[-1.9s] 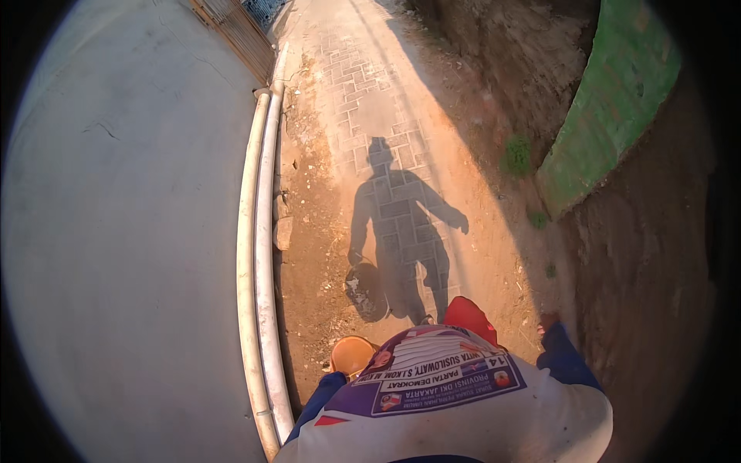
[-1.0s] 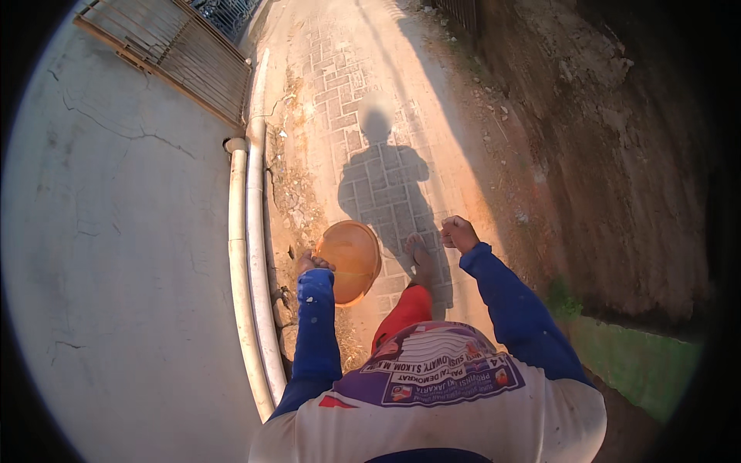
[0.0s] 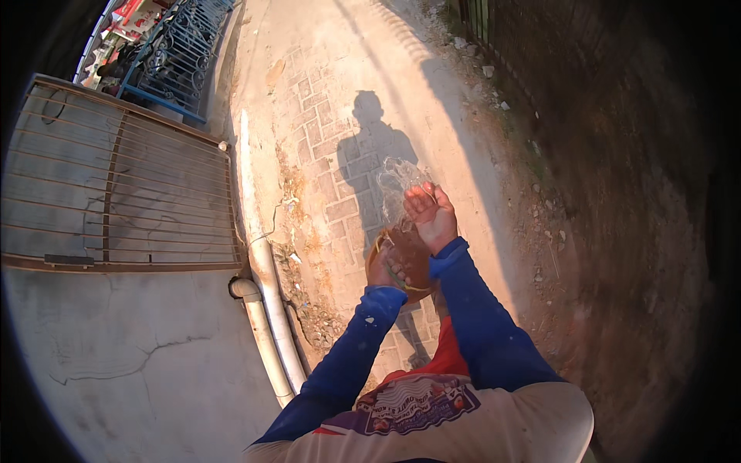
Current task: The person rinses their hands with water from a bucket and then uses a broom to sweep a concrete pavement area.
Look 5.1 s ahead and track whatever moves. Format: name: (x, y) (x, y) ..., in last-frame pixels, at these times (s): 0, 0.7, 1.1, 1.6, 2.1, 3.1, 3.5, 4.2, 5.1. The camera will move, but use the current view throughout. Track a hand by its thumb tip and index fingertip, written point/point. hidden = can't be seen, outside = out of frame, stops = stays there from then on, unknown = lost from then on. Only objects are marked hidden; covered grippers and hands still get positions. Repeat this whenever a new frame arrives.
orange plastic bucket: (402, 262) (355, 133) (316, 93) (298, 47) (304, 15) (264, 7) (251, 4) outside outside
left hand: (386, 247)/(392, 260) (352, 120)/(352, 130) (316, 82)/(317, 89) (294, 38)/(294, 42) (305, 9)/(305, 12) (266, 4)/(266, 6) (250, 2)/(251, 3) outside outside
right hand: (441, 195)/(426, 193) (391, 150)/(381, 149) (355, 54)/(352, 60) (333, 62)/(327, 67) (337, 20)/(335, 23) (277, 7)/(275, 11) (277, 18)/(274, 22) outside outside

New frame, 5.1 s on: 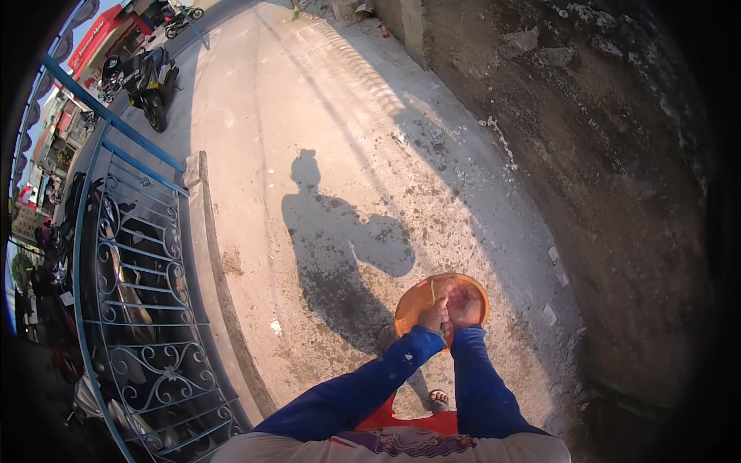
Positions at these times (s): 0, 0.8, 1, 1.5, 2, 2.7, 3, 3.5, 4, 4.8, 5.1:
orange plastic bucket: (442, 310) (328, 201) (300, 184) (277, 134) (241, 144) (229, 118) (233, 99) (246, 56) (246, 44) (254, 38) (268, 28)
left hand: (446, 297)/(442, 312) (328, 178)/(332, 192) (305, 166)/(308, 178) (276, 124)/(281, 131) (243, 138)/(248, 143) (224, 116)/(228, 118) (230, 99)/(232, 100) (242, 56)/(245, 58) (247, 42)/(246, 46) (247, 30)/(251, 37) (257, 24)/(254, 27)
right hand: (475, 293)/(463, 290) (361, 191)/(354, 192) (342, 162)/(332, 162) (306, 135)/(296, 143) (271, 145)/(268, 152) (256, 126)/(254, 131) (255, 96)/(251, 100) (272, 62)/(267, 66) (271, 48)/(268, 50) (267, 54)/(264, 55) (282, 37)/(278, 37)

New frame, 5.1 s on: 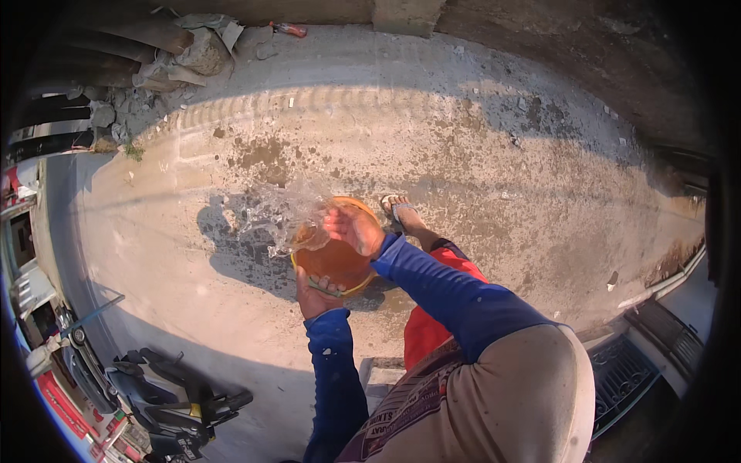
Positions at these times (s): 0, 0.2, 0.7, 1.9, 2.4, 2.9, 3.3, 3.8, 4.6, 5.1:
orange plastic bucket: (336, 245) (338, 210) (341, 167) (301, 206) (258, 258) (242, 290) (226, 320) (201, 310) (151, 286) (131, 267)
left hand: (292, 271)/(309, 282) (303, 228)/(318, 244) (326, 180)/(334, 197) (326, 239)/(324, 237) (282, 282)/(287, 279) (259, 304)/(262, 301) (239, 334)/(244, 329) (214, 316)/(219, 314) (156, 294)/(161, 291) (136, 281)/(141, 280)
right hand: (339, 212)/(330, 221) (351, 190)/(345, 192) (389, 155)/(386, 146) (286, 184)/(280, 174) (168, 248)/(173, 254) (190, 311)/(194, 317) (228, 297)/(234, 298) (195, 303)/(200, 306) (118, 274)/(121, 278) (106, 246)/(107, 249)

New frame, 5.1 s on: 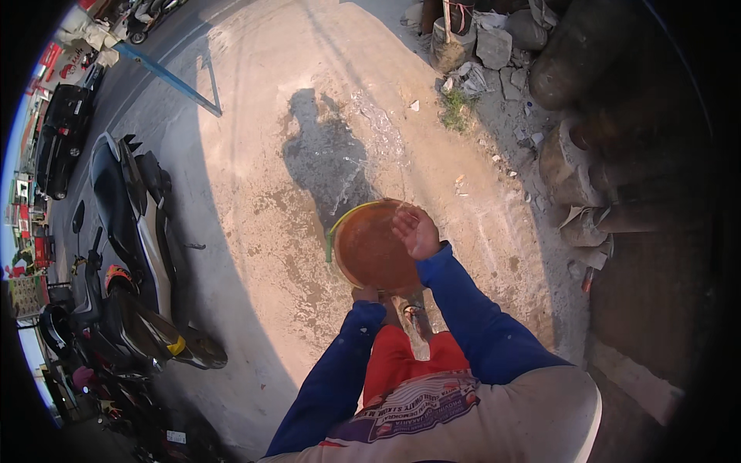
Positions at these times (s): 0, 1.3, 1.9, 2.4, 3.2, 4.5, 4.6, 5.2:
orange plastic bucket: (380, 248) (465, 223) (546, 226) (563, 264) (448, 379) (358, 415) (367, 417) (363, 437)
left hand: (374, 282)/(373, 280) (434, 240)/(435, 229) (516, 217)/(513, 212) (552, 234)/(551, 232) (473, 357)/(472, 357) (381, 413)/(382, 412) (388, 414)/(389, 412) (386, 435)/(387, 430)
right hand: (419, 212)/(410, 211) (533, 230)/(541, 233) (550, 272)/(554, 263) (549, 297)/(552, 297) (435, 383)/(438, 376) (299, 430)/(300, 425) (321, 434)/(322, 428) outside

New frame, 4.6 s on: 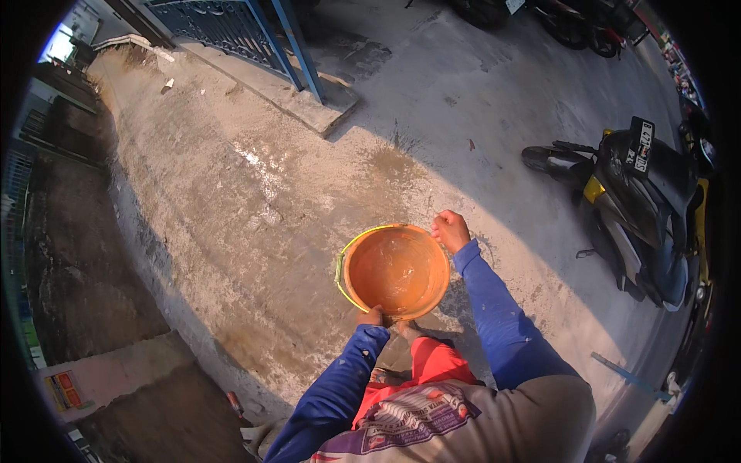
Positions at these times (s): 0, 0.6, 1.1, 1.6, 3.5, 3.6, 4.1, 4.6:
orange plastic bucket: (396, 272) (378, 235) (305, 228) (276, 192) (190, 229) (181, 220) (183, 252) (198, 291)
left hand: (380, 304)/(378, 299) (360, 269)/(360, 268) (298, 253)/(300, 256) (269, 237)/(271, 238) (197, 243)/(203, 243) (188, 236)/(193, 238) (192, 269)/(196, 274) (208, 305)/(214, 307)
right hand: (437, 218)/(437, 221) (394, 115)/(391, 116) (297, 172)/(290, 177) (280, 187)/(277, 195) (137, 190)/(136, 200) (116, 182)/(120, 190) (148, 256)/(151, 264) (182, 292)/(184, 299)

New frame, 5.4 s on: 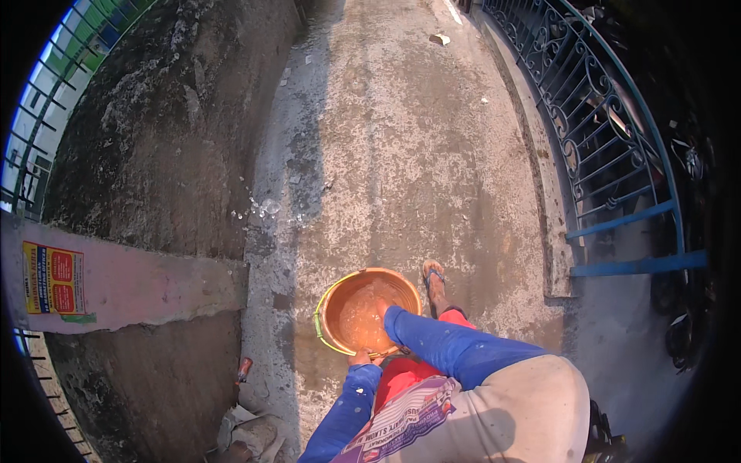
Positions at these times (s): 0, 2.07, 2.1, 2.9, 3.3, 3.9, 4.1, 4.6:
orange plastic bucket: (370, 313) (450, 140) (455, 141) (432, 94) (405, 81) (375, 84) (361, 87) (308, 100)
left hand: (370, 345)/(369, 348) (438, 150)/(432, 156) (436, 152)/(430, 159) (421, 103)/(421, 108) (406, 92)/(407, 100) (379, 98)/(380, 103) (365, 100)/(361, 106) (318, 112)/(315, 122)
right hand: (377, 300)/(374, 306) (505, 77)/(498, 75) (513, 62)/(505, 63) (461, 53)/(453, 57) (396, 28)/(389, 31) (364, 60)/(359, 63) (341, 16)/(339, 21) (304, 52)/(302, 48)

